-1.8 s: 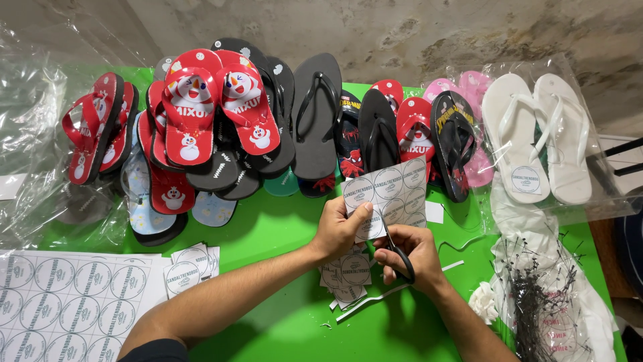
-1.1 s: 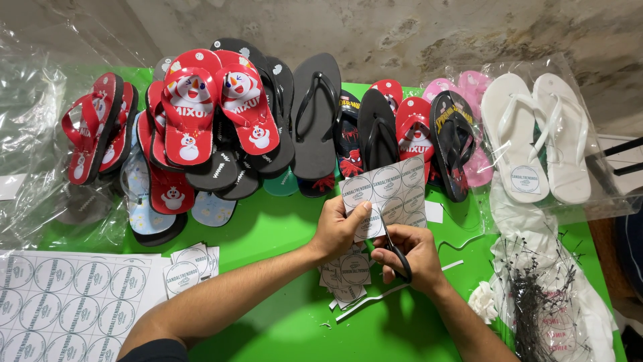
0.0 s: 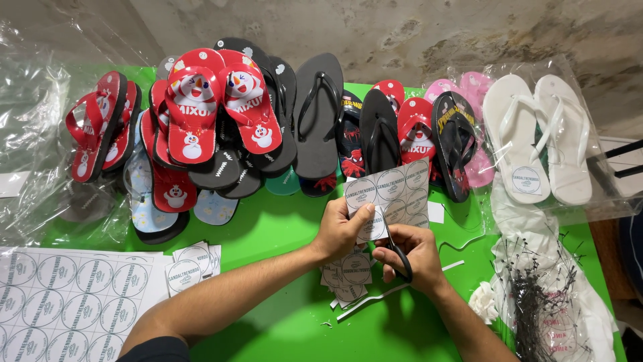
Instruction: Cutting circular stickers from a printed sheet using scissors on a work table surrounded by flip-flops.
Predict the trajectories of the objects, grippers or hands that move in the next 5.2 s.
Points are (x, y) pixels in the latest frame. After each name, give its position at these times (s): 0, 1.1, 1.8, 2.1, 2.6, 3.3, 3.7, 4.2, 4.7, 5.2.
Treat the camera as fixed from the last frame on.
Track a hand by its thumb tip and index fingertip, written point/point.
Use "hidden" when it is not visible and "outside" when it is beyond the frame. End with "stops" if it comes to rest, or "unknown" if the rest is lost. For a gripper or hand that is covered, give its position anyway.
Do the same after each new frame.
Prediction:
black-handled scissors: (394, 248) (393, 247) (425, 234) (432, 229) (434, 229) (422, 229) (420, 230) (404, 248) (381, 258) (385, 255)
partly cut printed sticker sheet: (392, 193) (391, 195) (386, 199) (387, 199) (375, 185) (374, 182) (376, 186) (369, 181) (373, 179) (378, 186)
left hand: (371, 203)/(373, 215) (369, 207)/(370, 219) (370, 216)/(369, 220) (382, 218)/(370, 222) (367, 202)/(355, 206) (377, 210)/(368, 197) (374, 206)/(371, 239) (370, 201)/(357, 233) (372, 201)/(361, 231) (381, 211)/(370, 245)
right hand: (374, 249)/(375, 241) (373, 249)/(376, 243) (405, 235)/(410, 233) (415, 222)/(419, 225) (416, 222)/(422, 225) (399, 226)/(407, 211) (394, 230)/(403, 210) (383, 250)/(392, 242) (360, 268)/(370, 260) (366, 259)/(372, 253)

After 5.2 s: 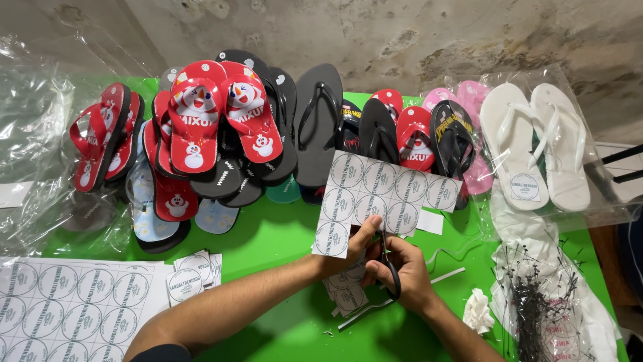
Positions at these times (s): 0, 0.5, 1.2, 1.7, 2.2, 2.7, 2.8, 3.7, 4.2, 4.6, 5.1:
left hand: (382, 218)/(371, 252) (388, 222)/(372, 267) (387, 223)/(372, 259) (387, 222)/(376, 259) (385, 224)/(375, 254) (385, 224)/(376, 253) (384, 223)/(377, 248) (388, 227)/(375, 271) (385, 230)/(368, 266) (389, 231)/(376, 272) (386, 229)/(378, 262)
right hand: (367, 266)/(373, 259) (370, 266)/(374, 259) (372, 264)/(375, 259) (369, 264)/(378, 260) (368, 264)/(378, 260) (369, 264)/(377, 259) (369, 263)/(378, 260) (374, 262)/(387, 226) (368, 271)/(390, 224) (368, 266)/(385, 248) (367, 267)/(383, 249)

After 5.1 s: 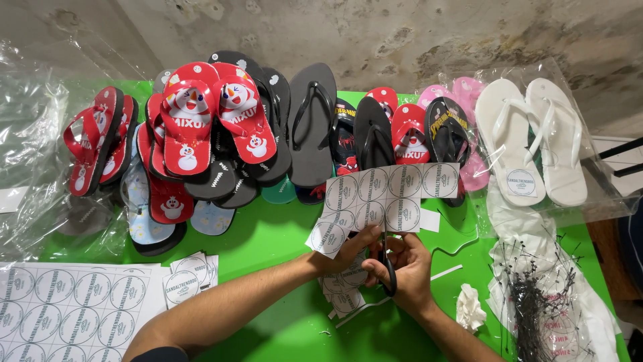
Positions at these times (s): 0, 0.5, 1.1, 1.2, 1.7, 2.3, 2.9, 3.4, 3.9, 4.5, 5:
black-handled scissors: (386, 256) (387, 256) (387, 256) (386, 256) (386, 256) (391, 253) (401, 243) (407, 237) (402, 238) (405, 240) (408, 243)
partly cut printed sticker sheet: (380, 198) (381, 200) (384, 201) (384, 201) (384, 201) (387, 195) (402, 184) (407, 181) (402, 181) (405, 185) (406, 190)
left hand: (380, 227)/(373, 260) (383, 229)/(372, 269) (386, 231)/(373, 275) (386, 230)/(373, 272) (385, 230)/(373, 271) (390, 242)/(373, 277) (353, 229)/(375, 231) (341, 197)/(377, 198) (373, 204)/(376, 205) (376, 211)/(377, 212) (380, 216)/(379, 220)
right hand: (363, 265)/(379, 247) (366, 264)/(384, 247) (367, 263)/(384, 252) (367, 263)/(385, 253) (366, 264)/(385, 253) (369, 259)/(383, 245) (379, 244)/(389, 240) (386, 233)/(397, 235) (381, 235)/(392, 234) (380, 234)/(395, 228) (379, 234)/(391, 219)

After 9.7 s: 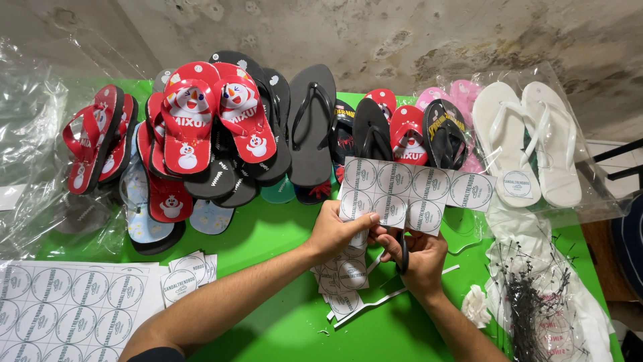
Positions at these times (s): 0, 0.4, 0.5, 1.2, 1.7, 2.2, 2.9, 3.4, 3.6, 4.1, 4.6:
black-handled scissors: (403, 241) (403, 241) (403, 240) (404, 241) (403, 240) (403, 240) (401, 239) (398, 244) (393, 246) (398, 254) (428, 260)
partly cut printed sticker sheet: (405, 193) (404, 193) (404, 193) (406, 195) (405, 195) (405, 195) (404, 195) (398, 194) (387, 198) (373, 201) (389, 211)
left hand: (380, 218)/(379, 226) (380, 218)/(379, 227) (380, 218)/(378, 228) (381, 219)/(377, 231) (380, 219)/(377, 230) (380, 219)/(377, 230) (380, 218)/(377, 231) (377, 215)/(377, 224) (371, 211)/(374, 219) (349, 208)/(373, 214) (366, 226)/(368, 217)
right hand: (376, 236)/(391, 226) (378, 235)/(391, 224) (377, 235)/(391, 223) (381, 235)/(397, 221) (380, 234)/(397, 220) (378, 233)/(397, 217) (378, 234)/(395, 219) (372, 237)/(384, 228) (368, 242)/(381, 225) (373, 260)/(379, 233) (408, 253)/(425, 249)

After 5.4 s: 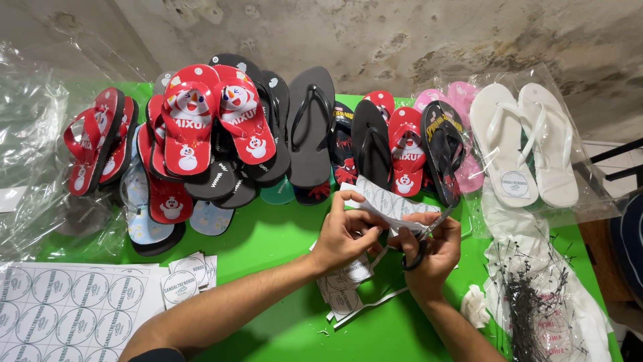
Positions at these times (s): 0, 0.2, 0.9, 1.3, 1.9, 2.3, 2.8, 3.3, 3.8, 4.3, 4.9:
black-handled scissors: (422, 236) (414, 244) (402, 267) (415, 265) (397, 245) (394, 248) (386, 247) (385, 254) (384, 251) (384, 248) (384, 245)
partly cut printed sticker sheet: (387, 206) (393, 208) (377, 213) (378, 206) (374, 192) (376, 178) (365, 174) (364, 171) (367, 171) (362, 169) (359, 169)
left hand: (379, 231)/(361, 207) (382, 237)/(365, 192) (386, 245)/(351, 179) (384, 236)/(373, 239) (376, 226)/(366, 231) (362, 205)/(354, 198) (367, 210)/(351, 188) (357, 202)/(345, 189) stops
right hand: (404, 231)/(425, 222) (392, 241)/(413, 231) (379, 272)/(395, 248) (392, 264)/(413, 248) (375, 246)/(389, 226) (372, 250)/(383, 229) (367, 253)/(373, 233) (368, 259)/(371, 245) (367, 256)/(367, 249) (370, 252)/(369, 245) (370, 250)/(371, 245)

